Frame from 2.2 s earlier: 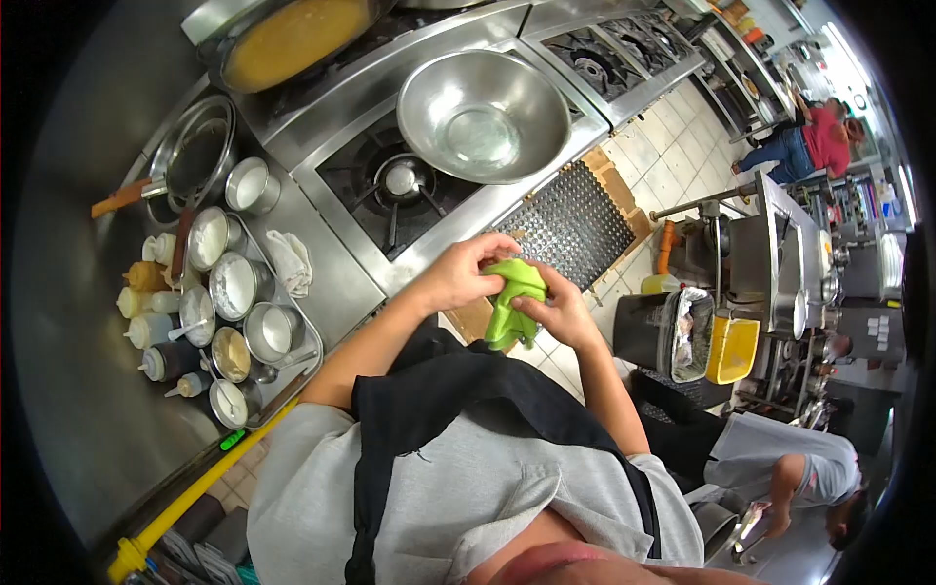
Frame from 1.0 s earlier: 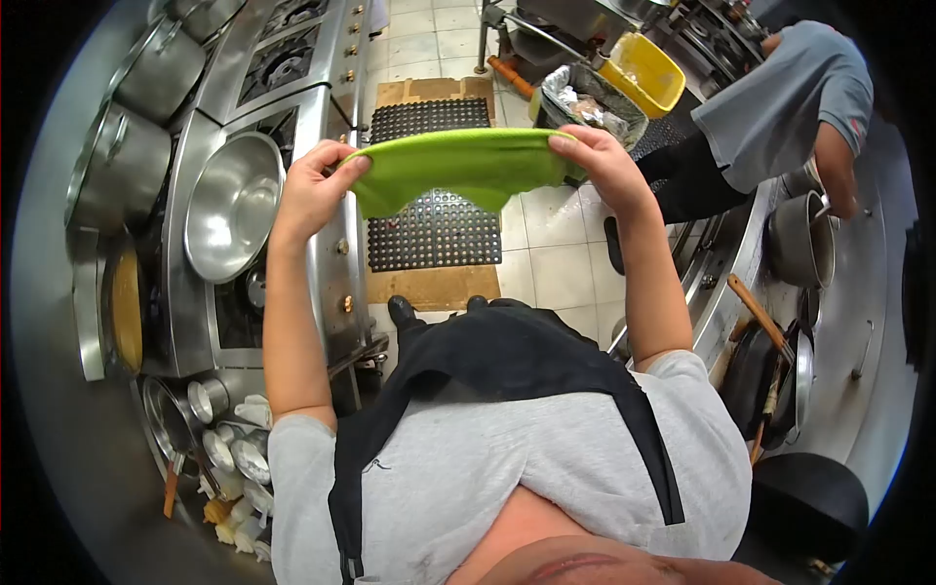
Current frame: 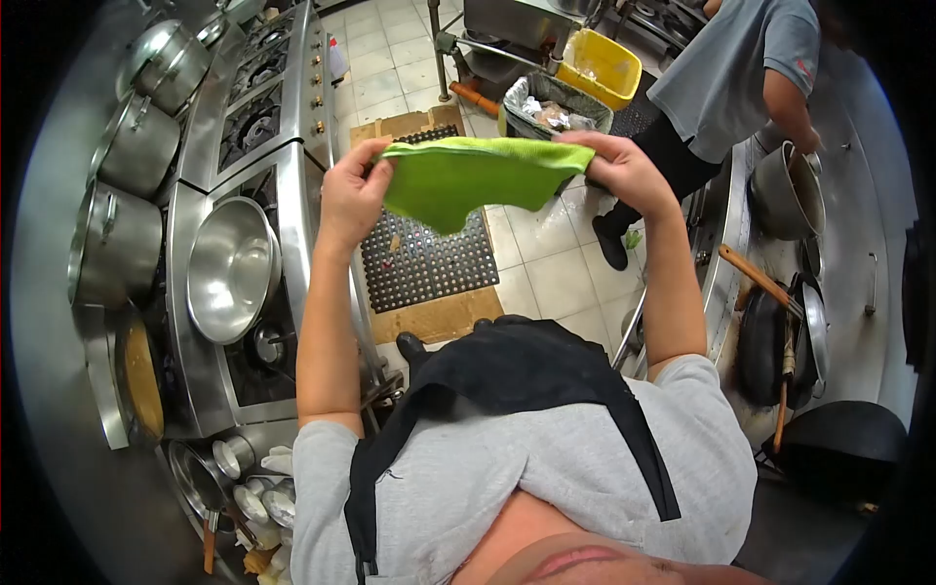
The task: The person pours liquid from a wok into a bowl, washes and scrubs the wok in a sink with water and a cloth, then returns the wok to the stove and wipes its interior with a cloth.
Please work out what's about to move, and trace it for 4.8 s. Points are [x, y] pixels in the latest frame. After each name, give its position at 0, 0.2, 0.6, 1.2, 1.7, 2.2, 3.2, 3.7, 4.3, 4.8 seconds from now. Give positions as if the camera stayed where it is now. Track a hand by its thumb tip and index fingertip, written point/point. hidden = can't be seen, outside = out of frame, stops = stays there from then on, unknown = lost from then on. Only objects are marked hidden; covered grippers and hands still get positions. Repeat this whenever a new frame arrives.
green cloth: [475, 175] [484, 184] [491, 223] [478, 215] [525, 230] [572, 148] [550, 172] [620, 199] [590, 203] [511, 188]
left hand: [388, 162]/[392, 150] [457, 173]/[464, 154] [424, 174]/[434, 168] [480, 178]/[477, 173] [500, 207]/[502, 197] [494, 155]/[480, 146] [549, 252]/[541, 234] [540, 275]/[548, 256] [516, 248]/[521, 228] [422, 183]/[420, 165]
right hand: [577, 162]/[560, 147] [499, 191]/[485, 164] [494, 187]/[478, 189] [502, 172]/[482, 172] [533, 154]/[523, 148] [593, 71]/[579, 71] [599, 94]/[590, 81] [710, 119]/[691, 99] [677, 131]/[661, 109] [613, 135]/[602, 133]

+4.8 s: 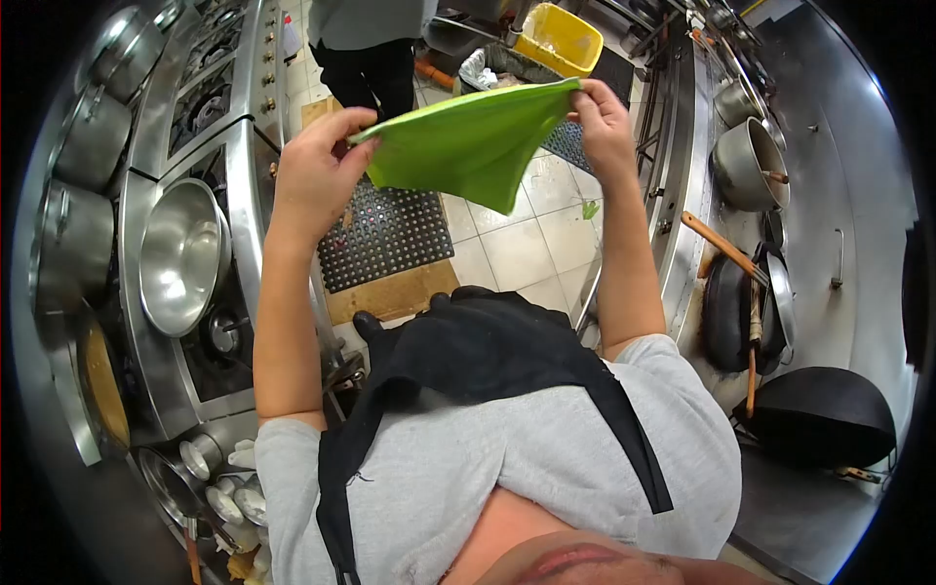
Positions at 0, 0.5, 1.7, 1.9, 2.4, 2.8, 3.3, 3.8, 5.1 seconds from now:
green cloth: [468, 143] [390, 178] [352, 187] [354, 182] [359, 201] [348, 198] [350, 219] [360, 191] [368, 199]
left hand: [373, 139]/[371, 119] [309, 124]/[310, 123] [272, 136]/[274, 140] [270, 141]/[273, 142] [273, 146]/[275, 147] [278, 147]/[280, 148] [283, 157]/[285, 157] [269, 168]/[272, 167] [314, 222]/[316, 213]
right hand: [577, 92]/[564, 90] [476, 156]/[474, 156] [456, 187]/[448, 174] [453, 182]/[437, 168] [453, 201]/[428, 189] [442, 233]/[427, 223] [440, 263]/[433, 254] [459, 175]/[450, 155] [431, 154]/[427, 150]

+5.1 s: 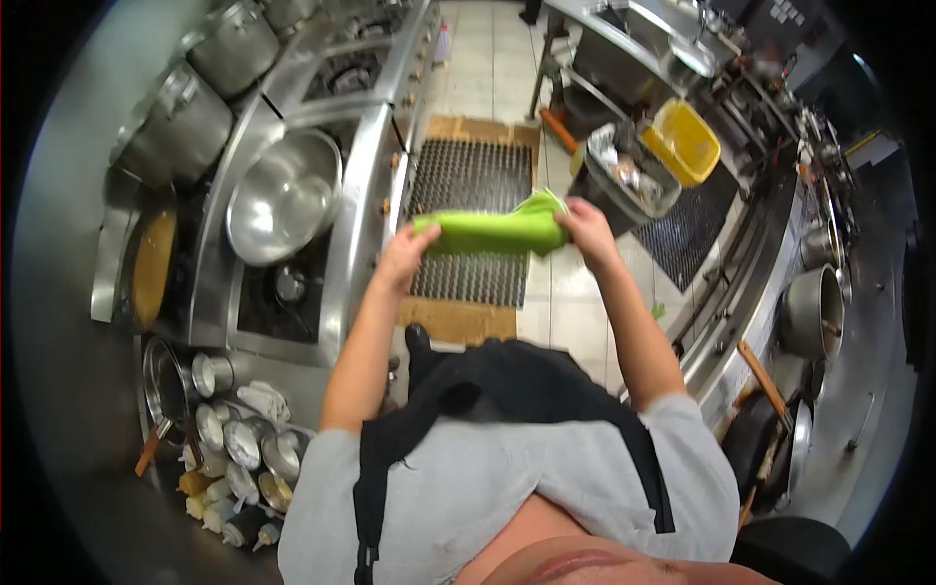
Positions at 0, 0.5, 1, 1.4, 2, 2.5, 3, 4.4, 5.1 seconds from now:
green cloth: [490, 230] [484, 227] [463, 236] [382, 261] [300, 437] [155, 414] [96, 352] [119, 324] [116, 322]
white rag: [265, 399] [265, 399] [265, 399] [265, 399] [251, 403] [215, 350] [183, 175] [167, 192] [167, 190]
left hand: [435, 229]/[438, 221] [423, 240]/[418, 220] [425, 214]/[426, 215] [362, 261]/[375, 249] [287, 452]/[285, 431] [144, 437]/[139, 414] [90, 350]/[95, 355] [108, 319]/[114, 318] [112, 316]/[120, 320]
right hand: [557, 214]/[554, 209] [547, 204]/[541, 189] [500, 197]/[496, 201] [375, 267]/[370, 259] [262, 408]/[249, 405] [217, 356]/[213, 345] [174, 174]/[183, 167] [159, 194]/[174, 192] [163, 191]/[167, 191]

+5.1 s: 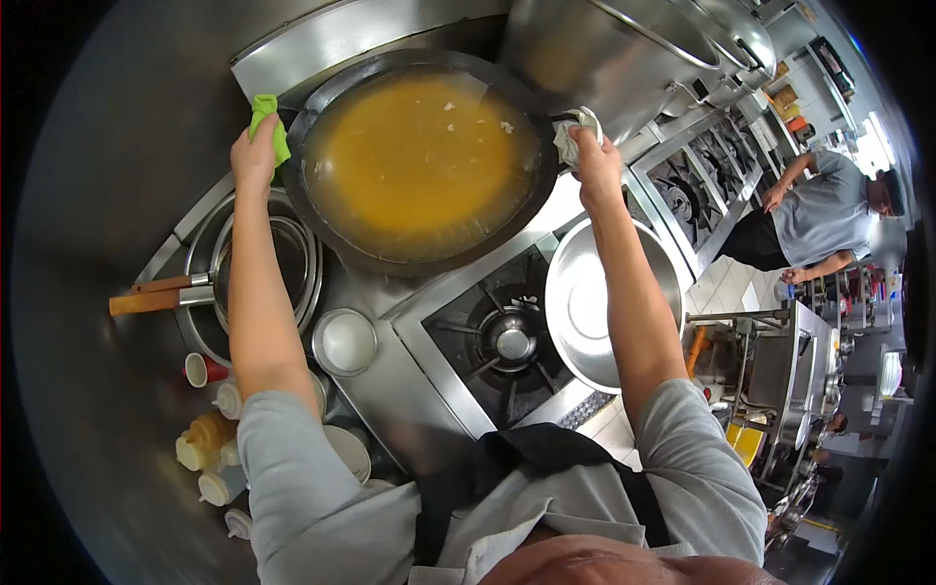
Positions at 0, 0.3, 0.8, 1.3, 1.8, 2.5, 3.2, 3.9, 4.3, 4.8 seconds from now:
green cloth: [269, 126] [268, 128] [267, 139] [284, 165] [345, 235] [472, 366] [498, 398] [500, 398] [495, 399] [493, 390]
white rag: [576, 136] [579, 136] [599, 157] [689, 262] [736, 389] [738, 475] [727, 495] [723, 498] stops
large two-handled black wok: [420, 161] [421, 161] [431, 180] [495, 250] [560, 341] [618, 441] [616, 463] [612, 466] [608, 466] [605, 461]
left hand: [273, 114]/[275, 128] [274, 116]/[276, 125] [269, 125]/[276, 132] [289, 149]/[292, 146] unknown
right hand: [576, 131]/[568, 129] [576, 128]/[568, 125] [588, 149]/[580, 144] [662, 221]/[651, 217] [715, 337]/[709, 327] [726, 430]/[723, 418] [714, 455]/[712, 444] [711, 460]/[708, 450] stops

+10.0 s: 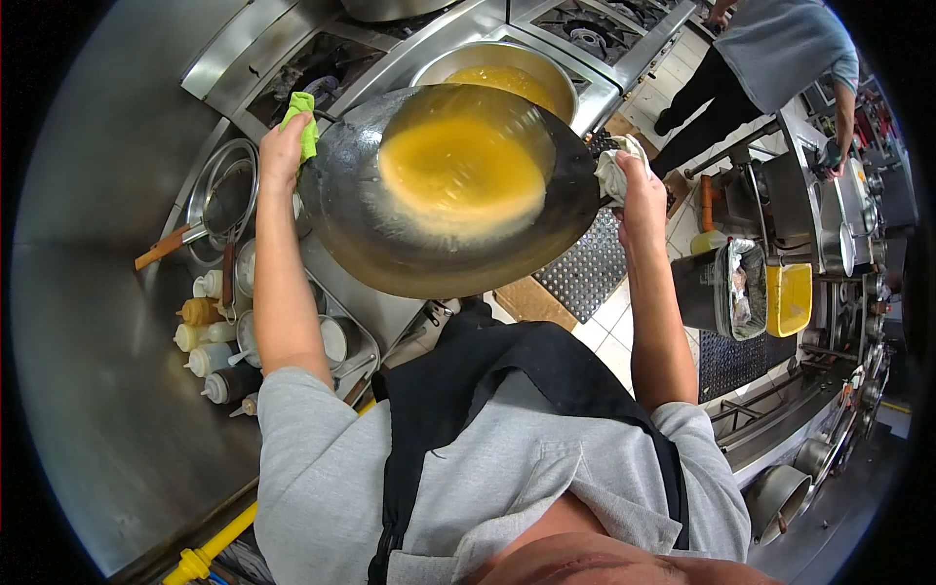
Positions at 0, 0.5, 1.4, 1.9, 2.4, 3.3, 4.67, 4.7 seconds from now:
green cloth: [301, 123] [302, 121] [303, 118] [305, 117] [308, 115] [307, 113] [312, 85] [313, 82]
large two-handled black wok: [450, 190] [451, 189] [453, 187] [454, 187] [457, 185] [455, 183] [458, 167] [459, 165]
right hand: [623, 155]/[611, 153] [625, 154]/[613, 154] [628, 149]/[614, 151] [631, 149]/[617, 151] [634, 152]/[618, 157] [632, 148]/[616, 153] [627, 159]/[616, 171] [626, 160]/[616, 171]

